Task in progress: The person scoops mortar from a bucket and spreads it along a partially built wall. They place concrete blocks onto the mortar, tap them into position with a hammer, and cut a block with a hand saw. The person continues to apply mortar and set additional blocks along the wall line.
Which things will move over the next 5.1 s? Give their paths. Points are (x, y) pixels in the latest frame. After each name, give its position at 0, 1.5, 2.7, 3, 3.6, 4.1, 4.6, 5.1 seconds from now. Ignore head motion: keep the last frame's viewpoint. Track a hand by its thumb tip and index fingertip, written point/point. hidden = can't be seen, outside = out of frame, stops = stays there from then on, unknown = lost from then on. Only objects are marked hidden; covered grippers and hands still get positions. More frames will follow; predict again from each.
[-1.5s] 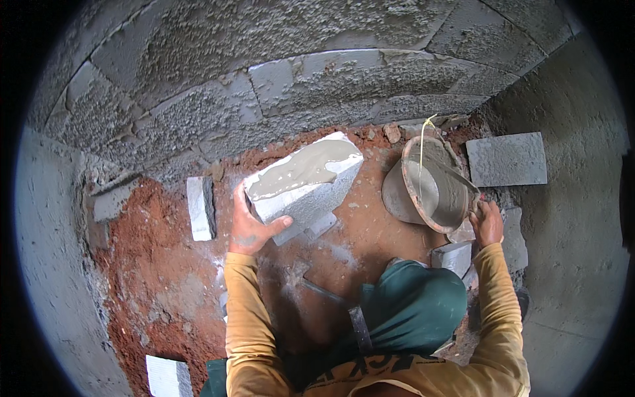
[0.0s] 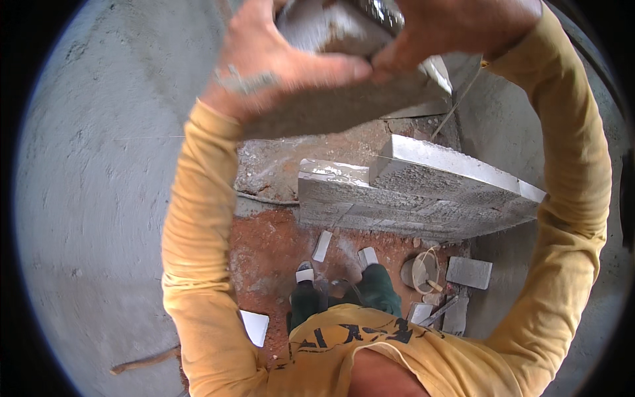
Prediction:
large white concrete block: (342, 69) (345, 150) (338, 154) (338, 156) (337, 157) (338, 152) stops
left hand: (376, 100)/outside (319, 134)/(315, 105) (282, 168)/(282, 171) (277, 170)/(279, 170) (279, 169)/(280, 176) unknown
right hand: (387, 60)/outside (379, 161)/(371, 129) (368, 142)/(357, 125) (371, 147)/(358, 129) (372, 148)/(359, 130) (371, 149)/(358, 129) (371, 148)/(358, 130) (373, 147)/(361, 134)

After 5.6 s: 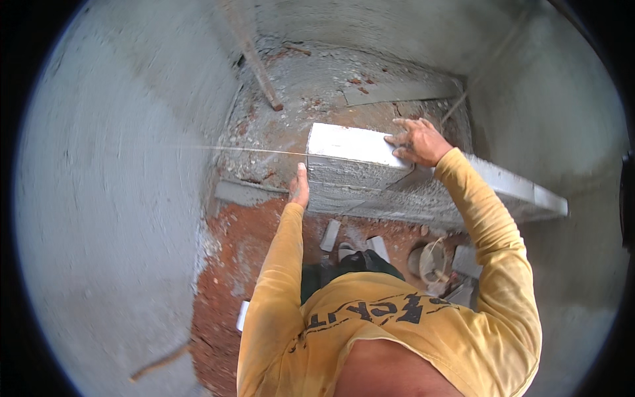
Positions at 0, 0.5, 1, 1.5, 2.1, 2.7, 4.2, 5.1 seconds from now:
left hand: (301, 163)/(301, 167) (325, 176)/(310, 149) (321, 175)/(306, 148) (292, 237)/(290, 234) (324, 220)/(323, 214) (228, 213)/(224, 215) (336, 249)/(330, 245) (382, 253)/(375, 247)
right hand: (395, 150)/(388, 135) (385, 103)/(384, 115) (396, 151)/(399, 172) (379, 337)/(379, 343) (365, 333)/(364, 336) (338, 325)/(336, 330) (357, 366)/(351, 370) (339, 369)/(333, 370)

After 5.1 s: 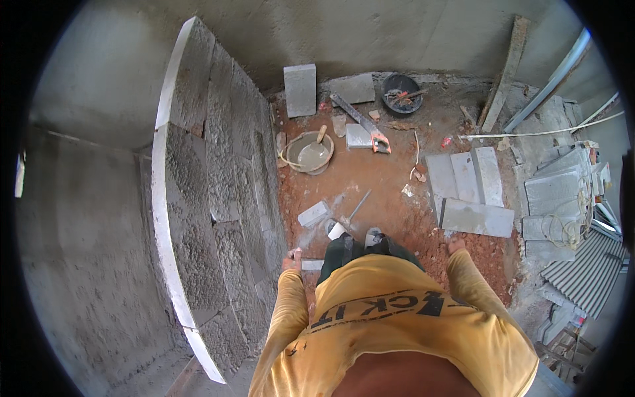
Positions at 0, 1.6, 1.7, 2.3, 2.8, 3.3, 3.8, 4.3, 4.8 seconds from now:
left hand: (298, 250)/(297, 252) (413, 192)/(413, 175) (441, 197)/(444, 172) (550, 110)/(531, 105) (583, 137)/(571, 153) (422, 156)/(413, 138) (367, 273)/(370, 283) (368, 264)/(351, 267) (369, 268)/(356, 268)
right hand: (444, 239)/(446, 243) (442, 154)/(448, 158) (443, 155)/(449, 159) (466, 170)/(468, 170) (459, 164)/(459, 167) (455, 164)/(453, 166) (424, 162)/(430, 161) (373, 199)/(373, 196) (373, 219)/(377, 217)

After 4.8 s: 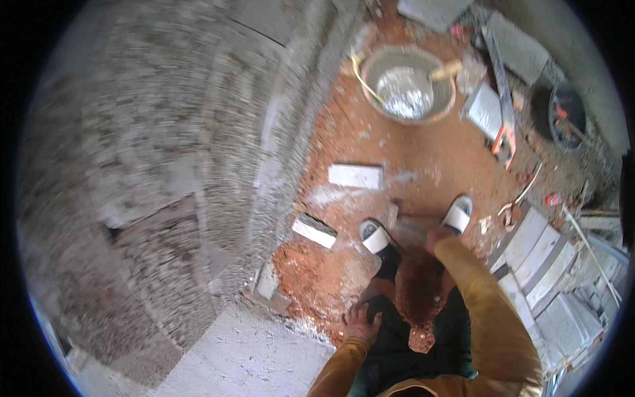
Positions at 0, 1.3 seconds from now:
metal hammer: (410, 218) outside
left hand: (380, 316)/(365, 303) (312, 394)/(316, 393)
right hand: (429, 242)/(434, 239) (376, 334)/(389, 316)

